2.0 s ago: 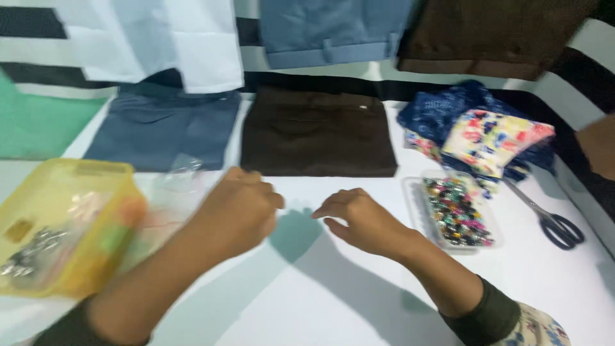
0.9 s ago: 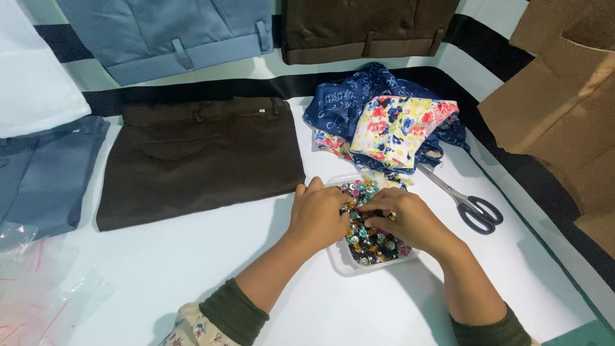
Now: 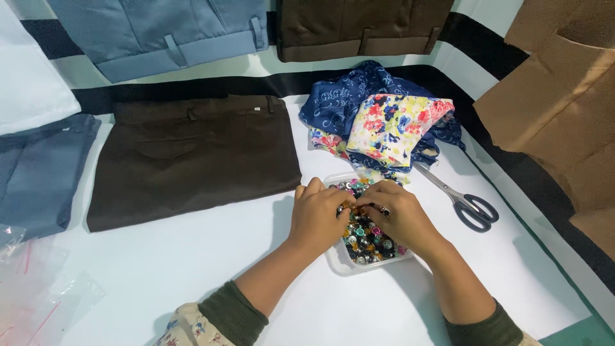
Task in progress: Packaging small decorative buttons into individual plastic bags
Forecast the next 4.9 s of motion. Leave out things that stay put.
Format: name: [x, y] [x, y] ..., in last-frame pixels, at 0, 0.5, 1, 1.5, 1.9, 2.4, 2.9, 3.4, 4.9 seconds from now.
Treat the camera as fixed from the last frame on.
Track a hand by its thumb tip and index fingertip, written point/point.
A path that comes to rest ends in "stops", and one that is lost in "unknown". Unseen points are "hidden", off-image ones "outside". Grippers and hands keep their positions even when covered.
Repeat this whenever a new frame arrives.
amber button: hidden hidden hidden [275, 232] [217, 234] [222, 238] [216, 238] stops
left hand: [346, 210]/[352, 203] [346, 211]/[352, 201] [351, 209]/[354, 200] [279, 230]/[270, 231] [217, 236]/[212, 234] [220, 239]/[221, 238] [213, 245]/[221, 231] [315, 220]/[320, 209] [341, 187]/[347, 176]
right hand: [365, 211]/[356, 200] [360, 218]/[353, 208] [358, 214]/[355, 202] [283, 249]/[282, 247] [234, 238]/[235, 229] [235, 233]/[234, 229] [233, 245]/[232, 233] [355, 190]/[348, 178] [363, 183]/[357, 179]

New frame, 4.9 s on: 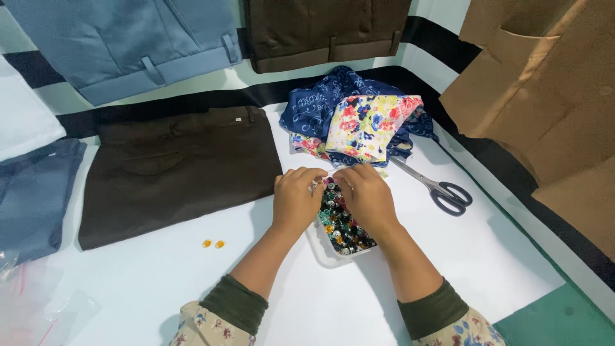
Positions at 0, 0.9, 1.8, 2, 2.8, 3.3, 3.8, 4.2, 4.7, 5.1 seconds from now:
left hand: [322, 187]/[326, 176] [203, 254]/[203, 250] [208, 262]/[206, 237] [209, 262]/[208, 238] [324, 224]/[327, 221] [328, 230]/[334, 225] [327, 218]/[333, 214] [323, 204]/[333, 198] [232, 243]/[225, 226] [203, 269]/[187, 254]
right hand: [342, 182]/[336, 178] [235, 253]/[227, 250] [222, 256]/[218, 252] [220, 255]/[217, 251] [350, 195]/[344, 191] [350, 233]/[346, 227] [338, 233]/[343, 221] [330, 219]/[336, 201] [268, 244]/[270, 251] [226, 267]/[232, 268]

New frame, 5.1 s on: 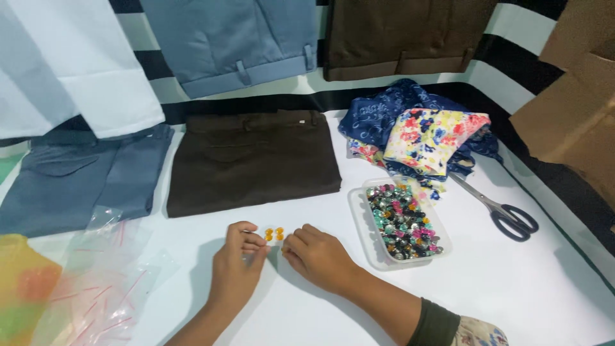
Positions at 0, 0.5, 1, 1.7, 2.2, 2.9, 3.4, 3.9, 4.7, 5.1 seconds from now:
amber button: hidden hidden hidden hidden hidden hidden [306, 240] [271, 249] [268, 252] [268, 256]
left hand: [266, 249]/[254, 232] [267, 252]/[260, 240] [288, 264]/[288, 269] [392, 241]/[391, 239] [393, 246]/[391, 243] [390, 224]/[393, 222] [307, 244]/[309, 238] [268, 257]/[268, 253] [263, 254]/[260, 249] [175, 240]/[170, 235]
right hand: [286, 250]/[292, 252] [287, 246]/[285, 245] [296, 235]/[290, 228] [427, 243]/[418, 236] [410, 232]/[403, 225] [416, 203]/[414, 197] [389, 209]/[384, 199] [289, 252]/[286, 244] [276, 256]/[277, 247] [185, 301]/[186, 297]

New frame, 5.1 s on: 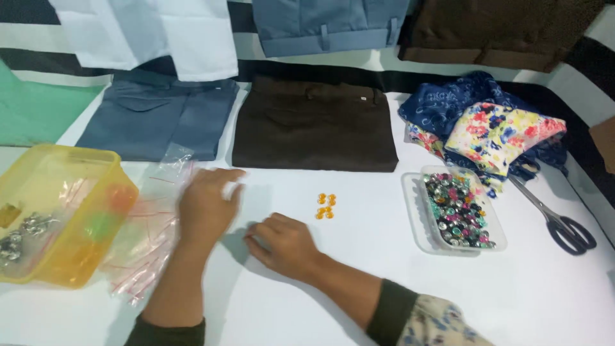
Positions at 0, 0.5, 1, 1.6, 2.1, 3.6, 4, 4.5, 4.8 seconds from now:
small clear zip bag: [175, 162] [175, 162] [181, 162] [169, 152] [186, 151] [245, 172] [254, 171] [248, 175] [253, 184]
left hand: [242, 184]/[239, 178] [179, 190]/[164, 161] [175, 176]/[172, 169] [163, 151]/[162, 147] [187, 158]/[168, 145] [249, 182]/[255, 182] [253, 184]/[252, 182] [254, 185]/[257, 184] [255, 188]/[256, 186]
right hand: [249, 238]/[251, 235] [211, 192]/[198, 175] [195, 197]/[186, 176] [206, 223]/[181, 209] [203, 175]/[213, 179] [256, 182]/[253, 176] [255, 187]/[254, 170] [254, 184]/[253, 177] [257, 184]/[255, 182]

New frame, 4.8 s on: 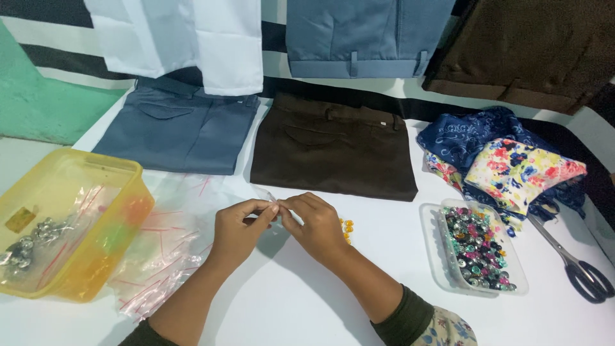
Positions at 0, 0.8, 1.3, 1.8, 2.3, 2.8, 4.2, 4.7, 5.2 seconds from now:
small clear zip bag: [274, 206] [285, 218] [293, 226] [298, 224] [299, 229] [305, 235] [299, 228] stops
left hand: [275, 209]/[276, 207] [295, 223]/[281, 209] [305, 236]/[297, 196] [304, 226]/[297, 203] [320, 239]/[301, 206] [315, 238]/[312, 220] [315, 238]/[308, 209] stops
right hand: [279, 207]/[278, 204] [290, 216]/[280, 200] [289, 224]/[289, 220] [312, 215]/[303, 209] [300, 220]/[300, 219] [348, 208]/[336, 210] [317, 213]/[316, 206] [344, 224]/[335, 224] [342, 227]/[333, 224]

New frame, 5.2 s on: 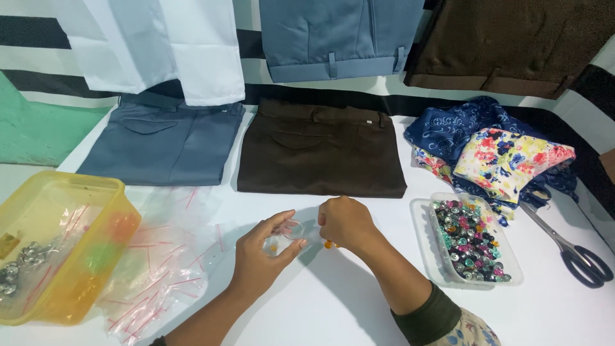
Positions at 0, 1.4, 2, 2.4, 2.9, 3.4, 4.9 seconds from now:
amber button: [340, 232] [340, 232] [340, 232] [340, 232] [322, 226] [299, 217] hidden
amber button: [335, 238] [335, 238] [335, 238] [335, 238] [335, 238] hidden [299, 220]
left hand: [304, 243]/[293, 213] [304, 244]/[290, 205] [305, 243]/[290, 203] [304, 242]/[290, 204] [303, 243]/[290, 205] [306, 244]/[277, 194] [307, 243]/[268, 191]
right hand: [333, 231]/[325, 229] [349, 222]/[339, 227] [307, 216]/[307, 217] [348, 214]/[328, 217] [355, 228]/[344, 230] [301, 223]/[301, 216] [307, 226]/[301, 216]

